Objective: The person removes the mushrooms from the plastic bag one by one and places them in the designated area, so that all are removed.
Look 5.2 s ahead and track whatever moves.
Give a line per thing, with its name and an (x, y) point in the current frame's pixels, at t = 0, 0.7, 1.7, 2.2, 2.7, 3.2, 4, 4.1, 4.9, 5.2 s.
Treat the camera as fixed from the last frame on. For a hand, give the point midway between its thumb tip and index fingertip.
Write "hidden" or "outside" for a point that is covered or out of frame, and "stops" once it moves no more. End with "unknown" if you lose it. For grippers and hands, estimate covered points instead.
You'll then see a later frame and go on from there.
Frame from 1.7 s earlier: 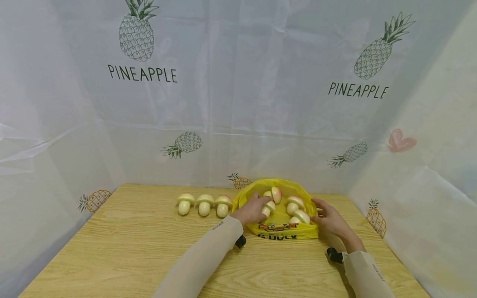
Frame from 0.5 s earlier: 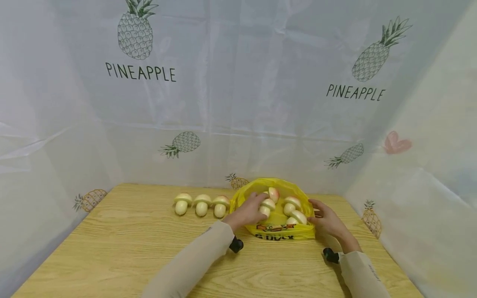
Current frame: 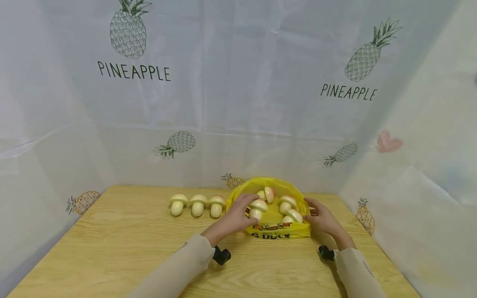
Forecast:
cream toy mushroom: (257, 209) (227, 212) (188, 201) (170, 198) (158, 201) stops
left hand: (262, 211) (229, 214) (188, 203) (168, 198) (157, 201) stops

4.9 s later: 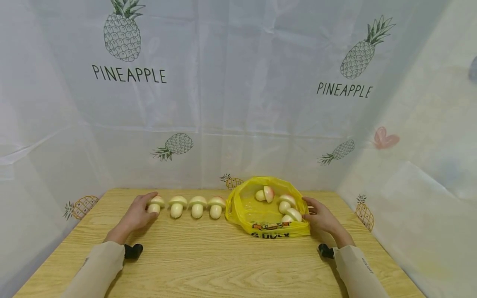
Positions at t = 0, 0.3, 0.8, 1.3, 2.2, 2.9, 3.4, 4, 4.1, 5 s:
left hand: (154, 205) (156, 205) (155, 205) (152, 208) (193, 208) (249, 215) (276, 212) (296, 214) (298, 214) (299, 219)

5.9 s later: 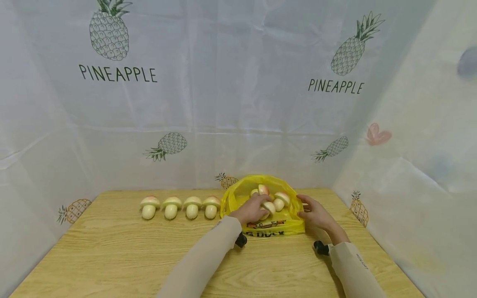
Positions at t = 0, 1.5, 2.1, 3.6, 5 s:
cream toy mushroom: (267, 209) (261, 203) (236, 206) (200, 217) (198, 221)
left hand: (273, 209) (265, 203) (240, 206) (202, 219) (201, 223)

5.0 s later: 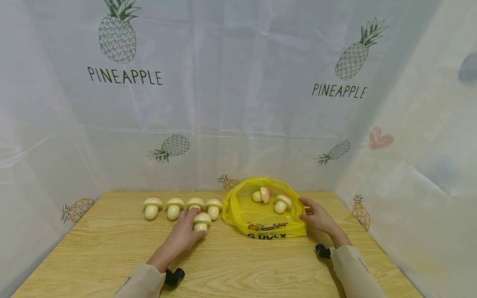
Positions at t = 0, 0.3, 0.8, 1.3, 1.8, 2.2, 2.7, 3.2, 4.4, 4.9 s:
left hand: (203, 224) (203, 223) (202, 222) (202, 218) (211, 222) (224, 225) (245, 219) (259, 207) (270, 199) (270, 202)

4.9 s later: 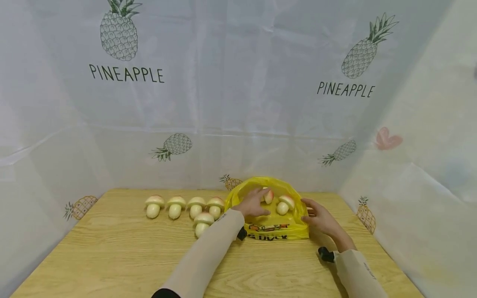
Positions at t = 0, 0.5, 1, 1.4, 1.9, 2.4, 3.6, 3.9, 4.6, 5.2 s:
cream toy mushroom: (267, 196) (268, 198) (270, 201) (271, 203) (271, 205) (271, 205) (267, 201) (260, 204) (236, 214) (209, 212)
left hand: (272, 203) (274, 205) (275, 207) (276, 207) (274, 207) (273, 209) (271, 203) (265, 205) (238, 215) (210, 215)

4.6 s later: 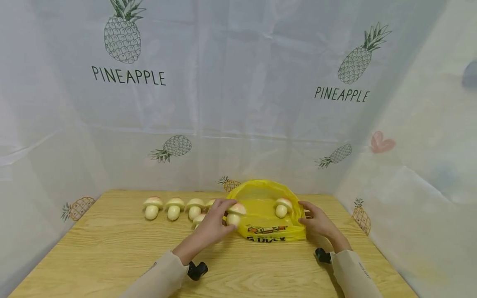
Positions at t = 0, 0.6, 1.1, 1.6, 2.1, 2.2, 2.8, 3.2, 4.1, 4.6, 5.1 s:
cream toy mushroom: (236, 214) (209, 213) (191, 213) (184, 218) (182, 222) stops
left hand: (237, 216) (210, 216) (191, 216) (184, 220) (182, 223) (181, 224) (181, 225) (181, 225) (180, 224) (180, 222) (192, 226)

